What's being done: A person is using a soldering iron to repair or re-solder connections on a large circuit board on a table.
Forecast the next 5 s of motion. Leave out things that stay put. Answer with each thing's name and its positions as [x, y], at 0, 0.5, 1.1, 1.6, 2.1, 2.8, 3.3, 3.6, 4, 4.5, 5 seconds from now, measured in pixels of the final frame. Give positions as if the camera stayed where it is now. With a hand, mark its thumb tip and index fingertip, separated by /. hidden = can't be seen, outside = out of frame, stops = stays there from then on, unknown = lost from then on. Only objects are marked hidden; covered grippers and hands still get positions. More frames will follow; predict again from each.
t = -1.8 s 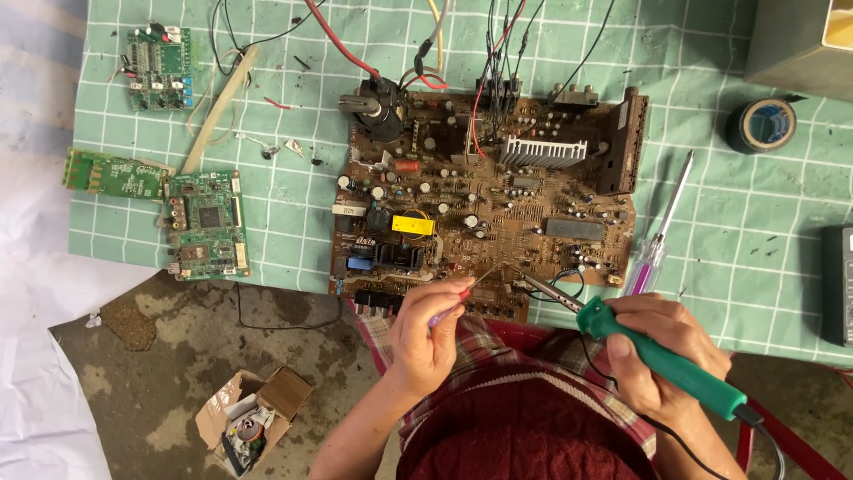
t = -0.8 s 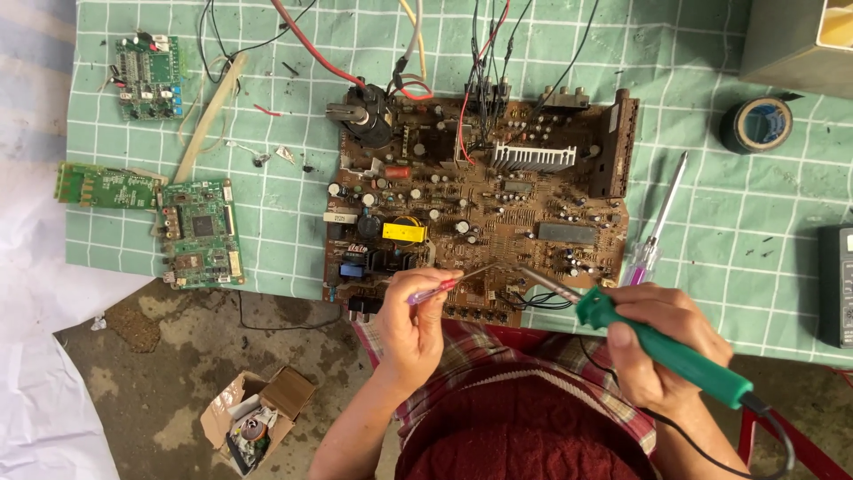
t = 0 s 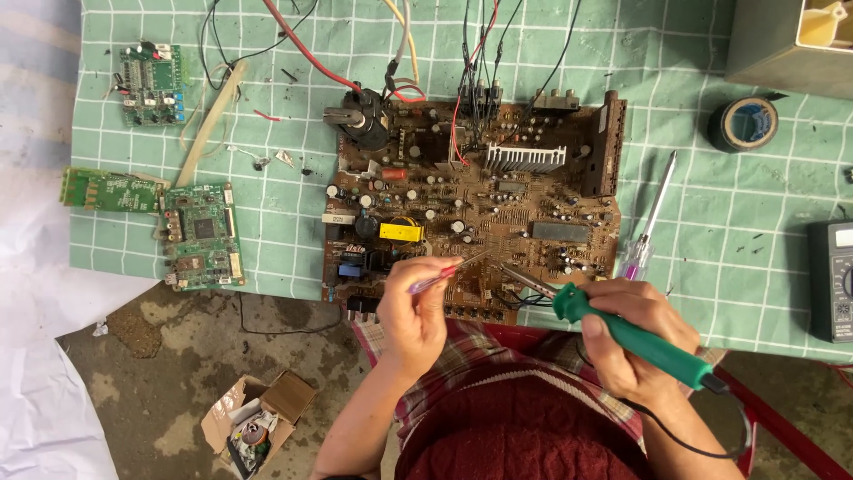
green soldering iron: [610, 327] [629, 322] [614, 312] [637, 315] [628, 318] [641, 322] [643, 314] [641, 315] [662, 334] [617, 381] [627, 385]
small purple screwdriver: [443, 275] [447, 275] [462, 261] [442, 263] [456, 271] [465, 260] [464, 263] [467, 265] [467, 279] [479, 291] [508, 300]
left hand: [439, 277]/[439, 269] [443, 279]/[443, 270] [452, 265]/[460, 258] [433, 267]/[442, 259] [445, 273]/[454, 265] [464, 262]/[463, 252] [456, 264]/[465, 256] [462, 270]/[464, 258] [462, 285]/[462, 273] [474, 297]/[478, 287] [501, 309]/[508, 301]
right hand: [590, 314]/[595, 301] [610, 309]/[616, 298] [589, 295]/[593, 289] [615, 300]/[619, 295] [602, 301]/[608, 294] [624, 307]/[629, 302] [616, 296]/[621, 292] [622, 301]/[624, 293] [642, 321]/[646, 312] [594, 367]/[603, 350] [604, 373]/[617, 355]

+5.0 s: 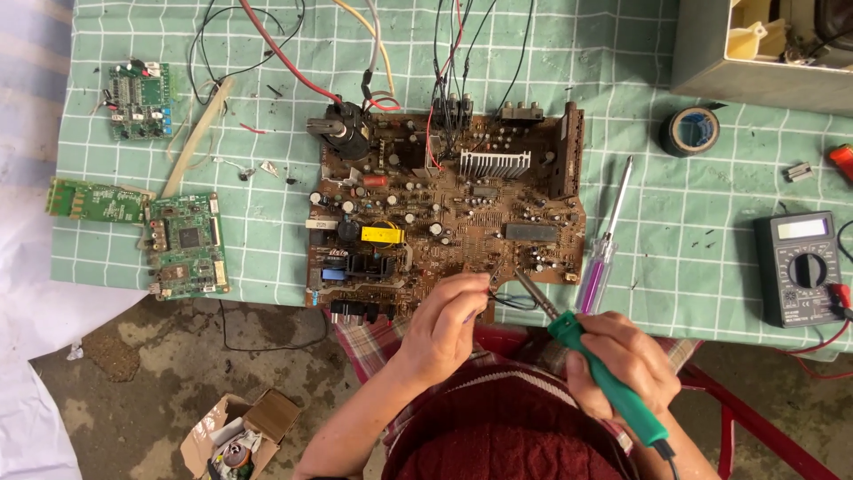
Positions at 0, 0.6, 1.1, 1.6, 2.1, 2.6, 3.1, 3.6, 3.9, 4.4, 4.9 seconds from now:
green soldering iron: [594, 365] [617, 342] [618, 338] [633, 339] [635, 345] [610, 377] [609, 379] [602, 389] [603, 383] [619, 360] [641, 338]
small purple screwdriver: [485, 293] [469, 278] [478, 290] [456, 284] [477, 285] [488, 297] [500, 297] [511, 298] [497, 296] [491, 288] [472, 273]
left hand: [479, 303]/[484, 294] [468, 283]/[466, 274] [474, 300]/[474, 291] [448, 291]/[449, 282] [471, 291]/[473, 281] [482, 310]/[484, 298] [493, 315]/[495, 302] [497, 316]/[505, 308] [488, 313]/[493, 304] [479, 305]/[484, 294] [460, 279]/[464, 270]
right hand: [574, 356]/[585, 339] [597, 328]/[606, 317] [599, 329]/[602, 313] [616, 326]/[618, 317] [619, 334]/[623, 321] [594, 367]/[603, 354] [588, 369]/[601, 355] [580, 377]/[595, 365] [582, 364]/[597, 354] [598, 352]/[606, 337] [624, 324]/[626, 313]

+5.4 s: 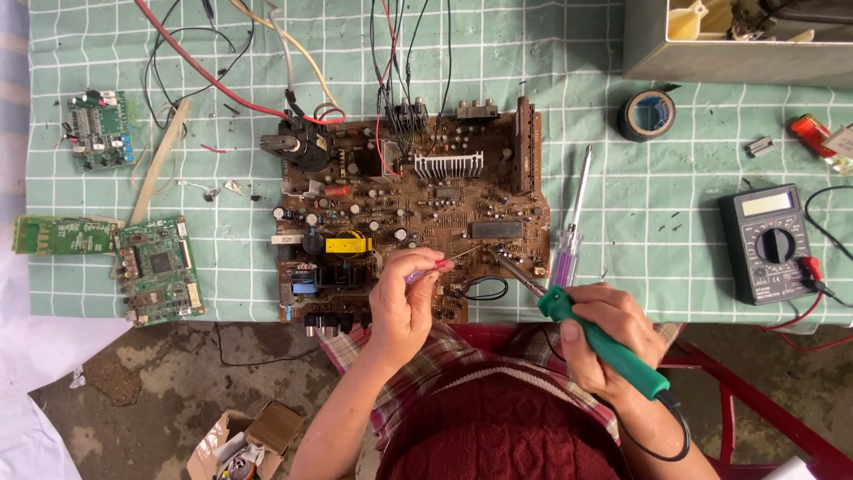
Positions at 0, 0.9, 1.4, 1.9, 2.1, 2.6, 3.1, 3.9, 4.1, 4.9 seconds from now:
green soldering iron: [586, 333] [621, 330] [646, 313] [624, 331] [629, 340] [617, 349] [631, 333] [679, 299] [658, 298] [677, 303]
small purple screwdriver: [440, 265] [482, 272] [505, 272] [506, 269] [510, 271] [517, 271] [520, 263] [493, 253] [506, 257] [498, 254]
left hand: [431, 272]/[431, 264] [472, 282]/[483, 272] [496, 289]/[507, 281] [493, 287]/[510, 281] [495, 288]/[514, 281] [503, 291]/[518, 280] [501, 280]/[522, 275] [486, 262]/[490, 250] [498, 263]/[504, 252] [489, 262]/[493, 252]
right hand: [569, 323]/[575, 309] [597, 312]/[604, 306] [623, 295]/[628, 295] [601, 316]/[612, 314] [604, 323]/[613, 321] [594, 335]/[607, 327] [605, 316]/[616, 313] [666, 284]/[667, 279] [643, 286]/[644, 280] [662, 290]/[664, 285]

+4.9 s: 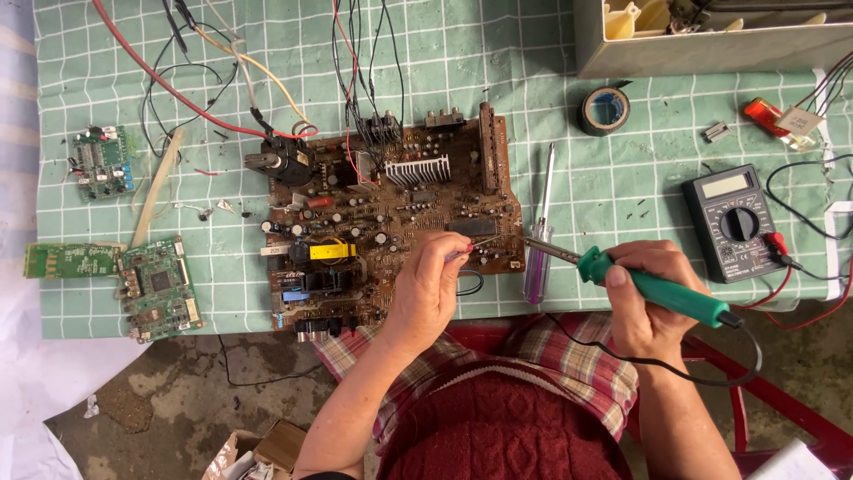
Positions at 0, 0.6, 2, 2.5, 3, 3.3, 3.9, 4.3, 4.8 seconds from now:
green soldering iron: [632, 280] [613, 277] [632, 280] [640, 276] [631, 275] [634, 279] [638, 297] [626, 315] [642, 308]
small purple screwdriver: [468, 248] [471, 244] [470, 244] [464, 243] [475, 238] [481, 240] [466, 264] [480, 272] [471, 267]
left hand: [460, 256]/[463, 247] [460, 252]/[468, 243] [463, 251]/[465, 241] [455, 249]/[459, 240] [471, 246]/[471, 236] [474, 252]/[475, 239] [458, 272]/[459, 264] [471, 283]/[476, 269] [460, 276]/[464, 267]
right hand: [616, 269]/[621, 265] [593, 260]/[600, 262] [616, 267]/[623, 265] [622, 263]/[630, 258] [616, 260]/[621, 259] [618, 266]/[624, 263] [620, 283]/[625, 280] [609, 300]/[613, 294] [623, 292]/[629, 289]

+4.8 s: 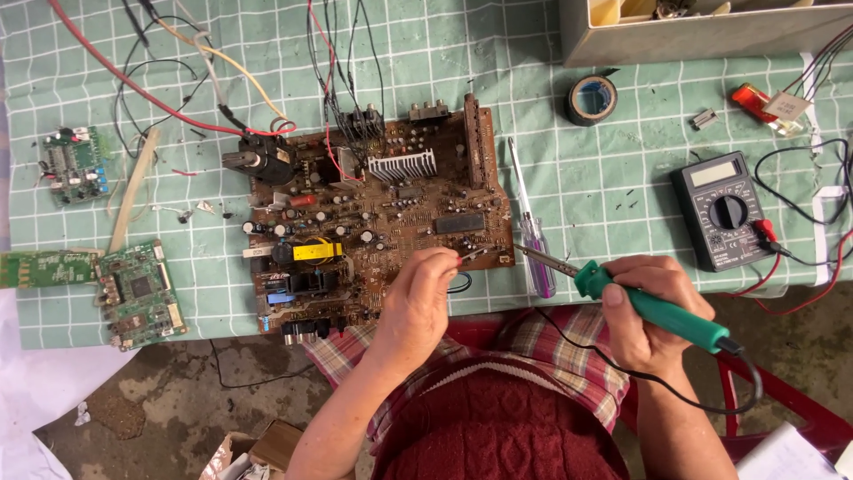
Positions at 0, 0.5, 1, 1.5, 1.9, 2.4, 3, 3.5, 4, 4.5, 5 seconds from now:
green soldering iron: [632, 300] [611, 301] [630, 290] [633, 296] [635, 312] [647, 308] [638, 295] [645, 293] [594, 344] [527, 305] [532, 313]
small purple screwdriver: [458, 263] [477, 263] [468, 265] [471, 273] [466, 287] [472, 255] [483, 235] [431, 264] [357, 321] [373, 324] [363, 317]
left hand: [448, 272]/[451, 263] [474, 264]/[483, 249] [467, 269]/[476, 257] [481, 276]/[479, 262] [479, 289]/[469, 276] [479, 258]/[475, 248] [498, 240]/[489, 231] [444, 255]/[442, 248] [358, 324]/[354, 314] [383, 328]/[379, 319] [374, 320]/[373, 315]
right hand: [613, 284]/[619, 281] [581, 283]/[592, 283] [603, 276]/[610, 274] [609, 285]/[616, 282] [616, 302]/[624, 296] [629, 298]/[634, 294] [614, 285]/[622, 282] [627, 281]/[633, 280] [579, 341]/[586, 330] [511, 301]/[521, 286] [526, 309]/[535, 302]

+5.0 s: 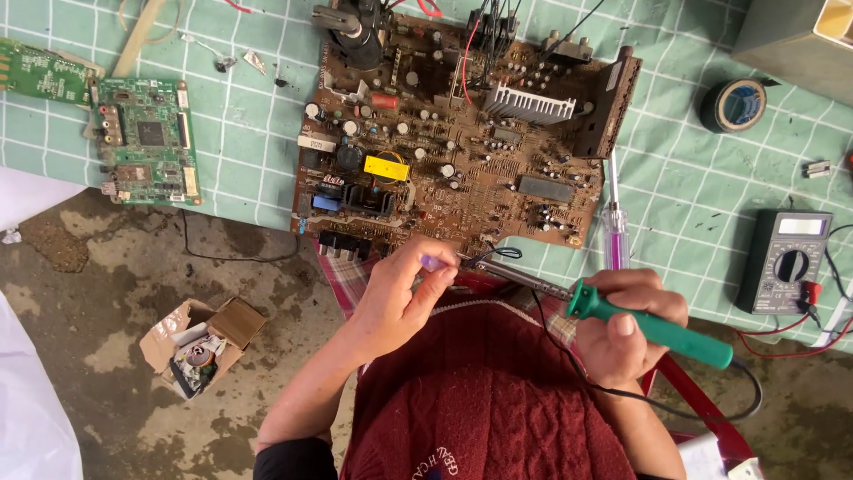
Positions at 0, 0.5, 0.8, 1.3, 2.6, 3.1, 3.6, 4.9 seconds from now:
green soldering iron: [624, 317] [635, 347] [599, 375] [565, 360] [583, 352] [595, 337] [571, 355] [593, 338]
small purple screwdriver: [440, 264] [438, 274] [436, 277] [443, 293] [442, 287] [456, 286] [462, 274] [415, 286]
left hand: [451, 271]/[450, 266] [444, 278]/[448, 266] [450, 281]/[446, 269] [463, 297]/[451, 286] [461, 285]/[451, 277] [473, 289]/[471, 277] [472, 276]/[475, 263] [417, 288]/[424, 282]
right hand: [623, 314]/[625, 307] [627, 341]/[633, 327] [600, 380]/[605, 359] [552, 355]/[564, 343] [578, 351]/[585, 340] [585, 330]/[598, 320] [550, 344]/[566, 334] [574, 332]/[580, 311]

